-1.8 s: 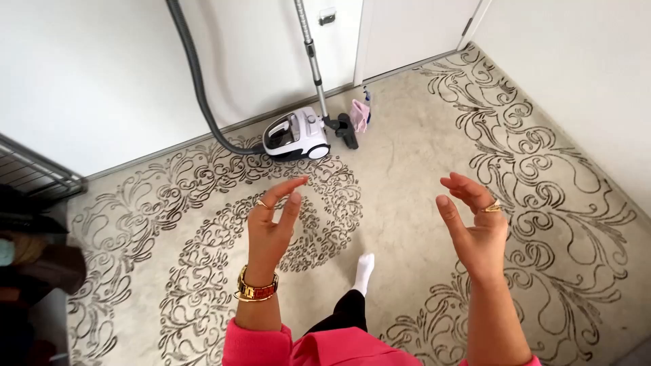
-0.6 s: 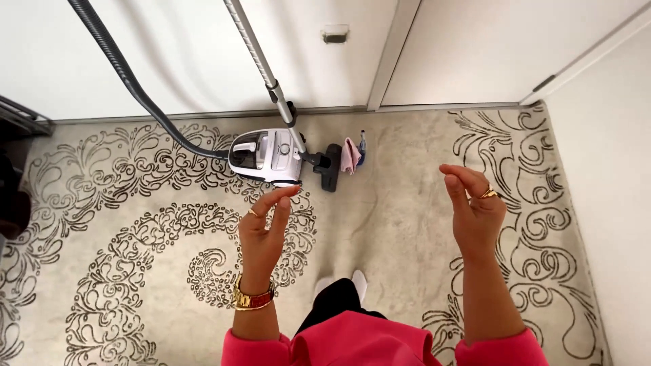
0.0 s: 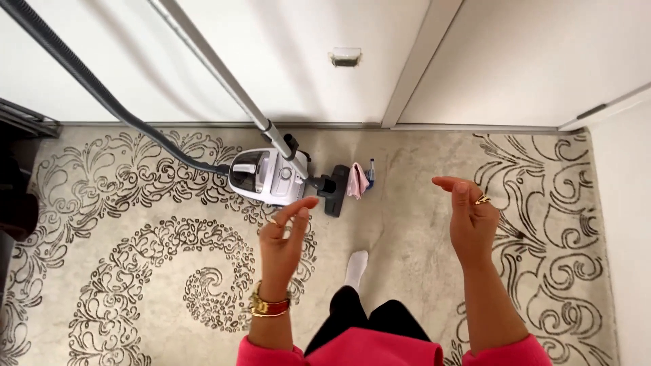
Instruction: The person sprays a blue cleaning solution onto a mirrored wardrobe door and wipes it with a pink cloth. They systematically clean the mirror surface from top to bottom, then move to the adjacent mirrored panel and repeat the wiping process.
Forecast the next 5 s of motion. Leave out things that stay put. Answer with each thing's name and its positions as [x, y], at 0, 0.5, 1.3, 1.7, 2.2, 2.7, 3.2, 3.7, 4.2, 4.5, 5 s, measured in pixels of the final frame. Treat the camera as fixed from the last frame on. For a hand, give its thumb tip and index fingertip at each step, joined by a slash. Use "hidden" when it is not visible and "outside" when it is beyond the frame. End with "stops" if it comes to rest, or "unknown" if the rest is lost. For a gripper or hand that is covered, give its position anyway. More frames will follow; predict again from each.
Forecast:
pink cloth: [356, 180] [356, 180] [345, 184] [342, 179] [334, 162] [317, 195] [299, 302] outside outside outside outside
spray bottle of blue cleaner: [370, 175] [370, 175] [370, 175] [355, 170] [363, 172] [350, 173] [286, 307] outside outside hidden hidden
left hand: [305, 211]/[314, 200] [344, 164]/[348, 156] [353, 167]/[334, 174] [340, 177]/[338, 180] [331, 175]/[330, 164] [302, 196]/[293, 185] [291, 258]/[241, 257] outside outside outside outside
right hand: [460, 184]/[438, 186] [404, 152]/[403, 144] [349, 175]/[363, 169] [358, 177]/[366, 173] [369, 179]/[376, 170] [361, 167]/[365, 153] [285, 218]/[287, 197] outside outside outside outside

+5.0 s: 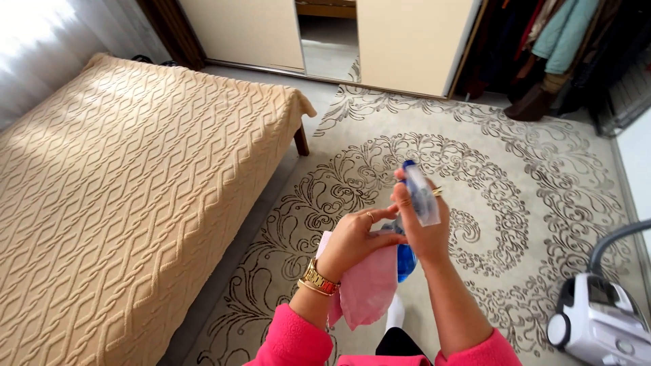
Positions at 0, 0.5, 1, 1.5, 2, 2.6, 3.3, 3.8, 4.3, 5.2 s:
pink cloth: [366, 285] [371, 176] [362, 125] [324, 77] [314, 47] [312, 8] outside stops
spray bottle of blue cleaner: [407, 232] [415, 158] [389, 130] [346, 85] [332, 46] outside outside outside outside outside
left hand: [406, 239]/[396, 218] [369, 129]/[367, 129] [365, 83]/[362, 82] [319, 34]/[322, 38] [326, 22]/[323, 20] outside outside stops
right hand: [400, 187]/[402, 174] [401, 123]/[404, 110] [373, 108]/[376, 97] [336, 68]/[340, 57] [322, 25]/[323, 15] outside outside outside outside outside

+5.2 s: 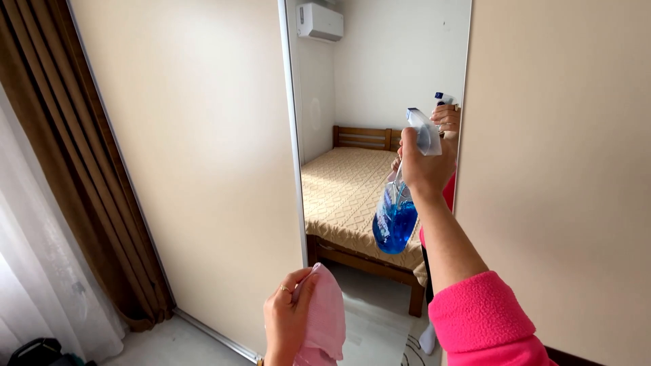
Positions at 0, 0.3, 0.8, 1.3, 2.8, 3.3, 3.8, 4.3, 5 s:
pink cloth: [323, 317] [324, 328] [321, 340] [320, 345] outside outside outside outside outside
spray bottle of blue cleaner: [399, 198] [410, 237] [417, 298] [414, 330] [490, 364] outside [471, 363] outside [461, 365]
left hand: [313, 280]/[314, 274] [314, 284]/[315, 278] [312, 296]/[314, 288] [311, 297]/[310, 291] [466, 357]/[462, 326] [448, 348]/[449, 330] [433, 332]/[434, 324] [444, 345]/[446, 325] [428, 321]/[435, 313]
right hand: [412, 130]/[401, 146] [409, 165]/[407, 180] [413, 228]/[419, 245] [408, 269]/[406, 283] outside/[471, 343] outside/[464, 345] [458, 355]/[457, 341] outside/[459, 349] [445, 352]/[441, 329]

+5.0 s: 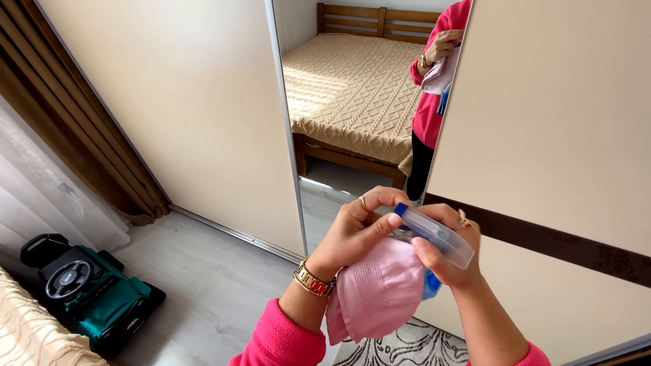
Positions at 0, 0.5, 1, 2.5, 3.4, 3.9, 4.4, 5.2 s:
pink cloth: [376, 290] [353, 262] [308, 227] [301, 270] [304, 306] [299, 310] [280, 323] outside
spray bottle of blue cleaner: [429, 252] [414, 219] [388, 61] [411, 240] [413, 320] [421, 322] [376, 293] outside
left hand: [400, 216]/[407, 208] [378, 198]/[368, 171] [313, 178]/[315, 174] [296, 208]/[298, 209] [295, 255]/[296, 253] [288, 260]/[288, 259] [261, 272]/[262, 270] outside
right hand: [414, 243]/[413, 222] [416, 143]/[401, 139] outside [405, 186]/[407, 190] [394, 274]/[401, 274] [413, 274]/[419, 272] [372, 257]/[374, 250] [164, 348]/[168, 331]

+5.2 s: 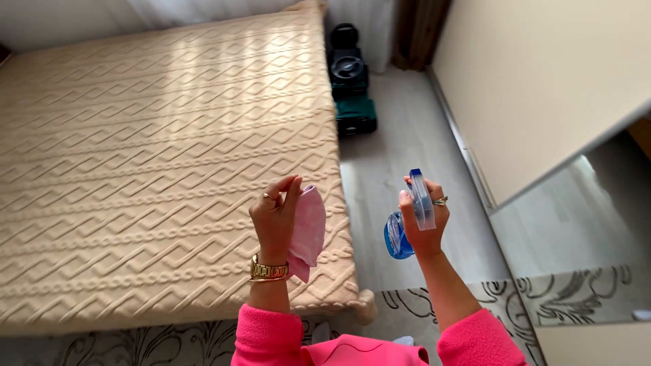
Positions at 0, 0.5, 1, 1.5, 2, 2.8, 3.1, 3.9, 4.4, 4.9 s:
pink cloth: [307, 230] [228, 244] [213, 235] [223, 231] [249, 217] [409, 195] [463, 204] outside outside outside
spray bottle of blue cleaner: [405, 224] [293, 195] [279, 190] [279, 192] [279, 192] [279, 192] [279, 192] [279, 192] hidden hidden
left hand: [295, 183]/[295, 182] [216, 205]/[214, 204] [203, 210]/[197, 203] [214, 198]/[213, 197] [247, 179]/[246, 176] [357, 153]/[355, 119] [391, 161]/[449, 184] outside outside outside
right hand: [403, 192]/[412, 183] [298, 185]/[311, 169] [284, 191]/[302, 172] [288, 201]/[312, 169] [295, 172]/[303, 159] [438, 180]/[449, 182] [520, 171]/[528, 174] outside outside outside

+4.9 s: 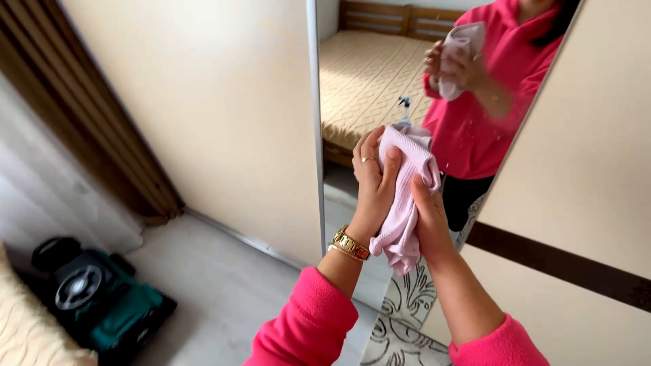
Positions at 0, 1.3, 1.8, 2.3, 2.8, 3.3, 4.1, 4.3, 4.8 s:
pink cloth: [407, 193] outside [459, 61] outside outside [432, 83] outside outside outside
left hand: [393, 149]/[381, 127] [407, 61]/[411, 36] [374, 79]/[375, 53] [351, 75]/[350, 51] [340, 65]/[336, 42] [361, 93]/[364, 79] outside outside outside
right hand: [412, 171]/[405, 151] outside [431, 76]/[407, 57] outside outside [425, 100]/[401, 101] outside outside outside

